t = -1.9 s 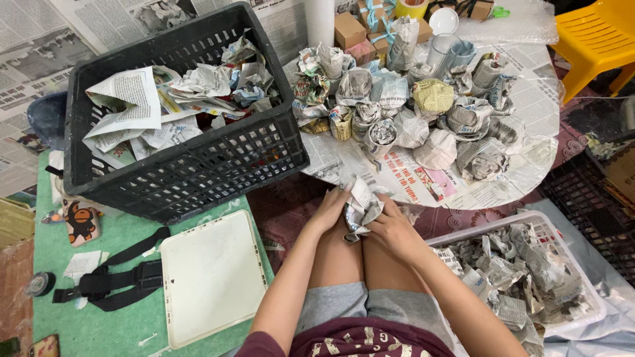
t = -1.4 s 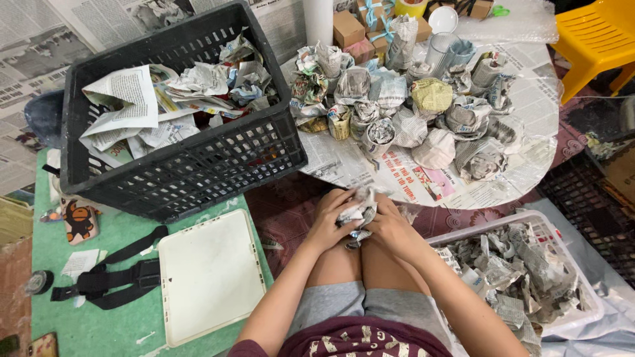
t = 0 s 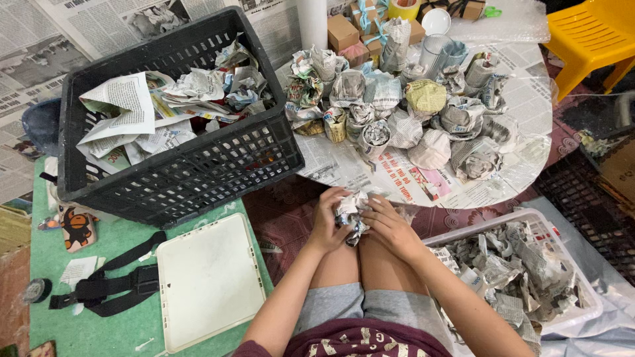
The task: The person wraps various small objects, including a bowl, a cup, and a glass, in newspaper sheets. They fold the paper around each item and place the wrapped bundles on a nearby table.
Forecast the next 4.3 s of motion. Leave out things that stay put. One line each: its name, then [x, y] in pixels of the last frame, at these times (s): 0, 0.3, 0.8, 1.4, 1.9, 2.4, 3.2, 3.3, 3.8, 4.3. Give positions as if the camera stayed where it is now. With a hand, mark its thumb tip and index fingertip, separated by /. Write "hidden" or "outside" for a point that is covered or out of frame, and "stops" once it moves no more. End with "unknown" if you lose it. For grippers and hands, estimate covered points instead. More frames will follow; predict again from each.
newspaper-wrapped cup: [352, 213] [352, 216] [354, 217] [354, 212] [351, 214] [359, 223] [386, 199] [388, 185] [396, 175] [408, 164]
left hand: [356, 224]/[340, 194] [349, 242]/[341, 207] [360, 212]/[353, 206] [359, 214]/[350, 201] [329, 199]/[344, 188] [351, 205]/[353, 205] [375, 179]/[385, 183] [375, 168]/[384, 170] [385, 162]/[395, 165] [390, 166]/[388, 159]
right hand: [369, 231]/[362, 216] [367, 230]/[363, 220] [361, 225]/[363, 216] [360, 203]/[363, 207] [355, 207]/[368, 213] [369, 201]/[362, 204] [407, 171]/[403, 174] [403, 177]/[406, 170] [388, 185]/[405, 153] [398, 165]/[420, 149]

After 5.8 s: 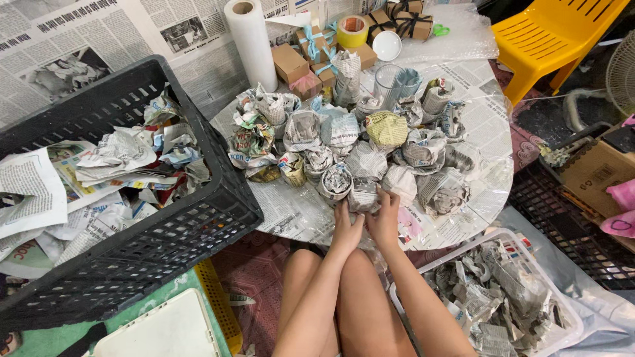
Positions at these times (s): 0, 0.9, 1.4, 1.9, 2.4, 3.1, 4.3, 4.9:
small white bowl: [387, 46] [387, 46] [387, 35] [388, 40] [403, 25] [399, 220] [418, 226] [415, 223]
newspaper sheet with blue lettering: hidden hidden hidden hidden hidden hidden [514, 281] [442, 294]
left hand: [361, 215]/[343, 199] [384, 73]/[383, 54] [390, 89]/[390, 85] [391, 88]/[391, 83] [386, 94]/[390, 77] [383, 219]/[381, 215] [410, 252]/[397, 254] [439, 286]/[437, 270]
right hand: [366, 213]/[378, 186] [424, 41]/[426, 34] [402, 44]/[405, 36] [395, 45]/[398, 46] [420, 37]/[416, 39] [411, 235]/[409, 229] [523, 293]/[530, 295] [475, 283]/[466, 273]

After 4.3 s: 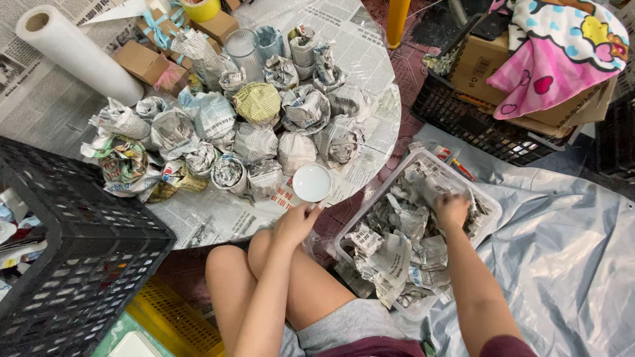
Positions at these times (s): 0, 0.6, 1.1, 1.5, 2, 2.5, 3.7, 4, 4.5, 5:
small white bowl: [312, 182] [305, 181] [305, 181] [305, 181] [305, 181] [305, 181] [278, 247] [244, 273] [247, 284] [248, 289]
newspaper sheet with blue lettering: [429, 188] [357, 233] [308, 264] [293, 256] [269, 265] [251, 266] [235, 259] [219, 261] [246, 280] [245, 282]
left hand: [319, 207]/[313, 213] [351, 227]/[346, 214] [308, 267]/[285, 237] [276, 235]/[260, 222] [211, 264]/[216, 252] [199, 290]/[166, 284] [287, 277]/[252, 252] [265, 296]/[230, 270] [213, 297]/[195, 292] [250, 298]/[245, 280]
right hand: [437, 195]/[444, 194] [379, 210]/[373, 204] [316, 239]/[308, 230] [309, 244]/[304, 238] [298, 228]/[294, 225] [292, 217]/[294, 210] [294, 242]/[285, 240] [260, 260]/[255, 258] [255, 265]/[263, 259] [256, 263]/[249, 246]

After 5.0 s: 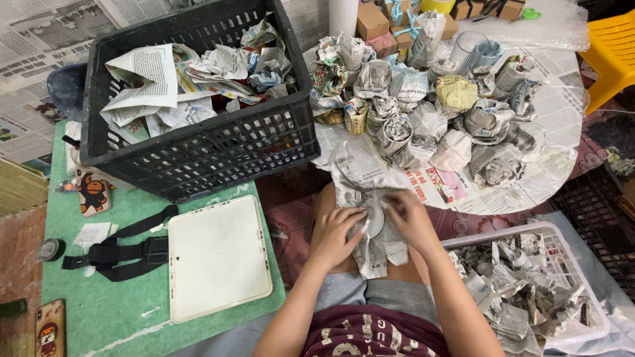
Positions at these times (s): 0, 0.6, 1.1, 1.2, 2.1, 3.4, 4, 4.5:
newspaper sheet with blue lettering: [365, 216] [360, 218] [357, 223] [355, 221] [355, 200] [358, 220] [358, 215] [372, 207]
left hand: [361, 229]/[363, 216] [354, 233]/[356, 223] [345, 235]/[350, 214] [347, 239]/[351, 216] [356, 223]/[319, 198] [352, 223]/[352, 209] [345, 222]/[346, 203] [353, 205]/[361, 199]
right hand: [385, 208]/[388, 193] [377, 231]/[375, 221] [379, 257]/[367, 241] [371, 250]/[367, 241] [375, 181]/[377, 165] [367, 225]/[370, 212] [368, 235]/[359, 210] [391, 213]/[379, 205]

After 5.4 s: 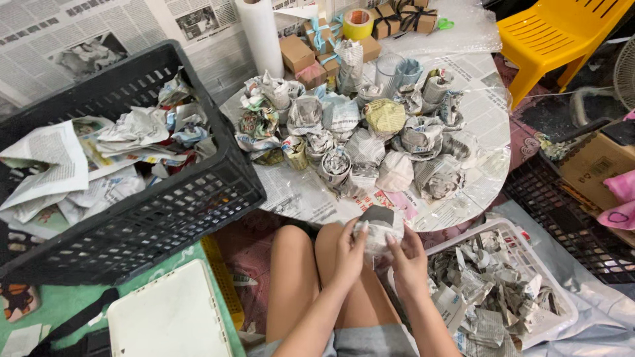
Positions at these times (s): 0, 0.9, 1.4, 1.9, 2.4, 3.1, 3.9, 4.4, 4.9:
newspaper sheet with blue lettering: [380, 229] [421, 102] [410, 102] [415, 103] stops
tall clear ribbed glass: [388, 74] [388, 74] [388, 74] [388, 74] [388, 74] [384, 68] [383, 112] [304, 173] [306, 174]
left hand: [367, 229]/[365, 218] [345, 188]/[350, 186] [346, 193]/[348, 190] [346, 196]/[345, 188] [350, 197]/[346, 188] [348, 190]/[346, 185] [335, 191]/[327, 175] [316, 194]/[290, 171] [317, 192]/[289, 173]
right hand: [391, 240]/[400, 226] [428, 92]/[450, 91] [421, 95]/[434, 93] [397, 195]/[398, 181] [366, 206]/[373, 184] [388, 79]/[387, 72] [406, 134]/[406, 125] [315, 190]/[312, 183] [320, 203]/[318, 178]

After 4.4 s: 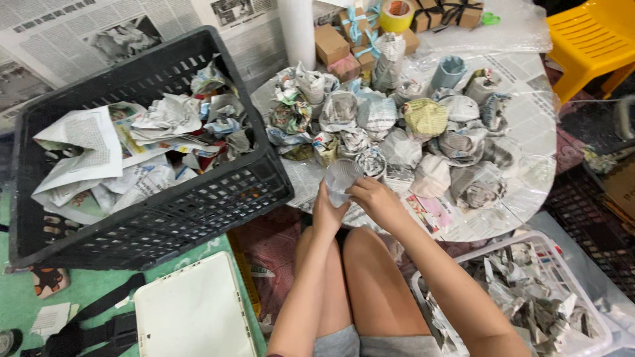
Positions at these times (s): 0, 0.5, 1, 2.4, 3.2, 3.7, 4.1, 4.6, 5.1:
crumpled newspaper piece: hidden hidden hidden hidden hidden [551, 313] [524, 302] [477, 295] [473, 281]
left hand: [350, 202]/[325, 177] [349, 200]/[322, 178] [356, 220]/[323, 208] [453, 320]/[456, 297] [453, 318]/[452, 298] [460, 316]/[461, 297] [503, 313]/[489, 290] [470, 298]/[464, 294] [466, 300]/[461, 277]
right hand: [354, 202]/[351, 194] [360, 216]/[359, 190] [540, 304]/[596, 327] [467, 291]/[477, 288] [509, 334]/[524, 340] [558, 334]/[563, 335] [521, 324]/[535, 329] [529, 334]/[534, 339] [562, 341]/[576, 345]

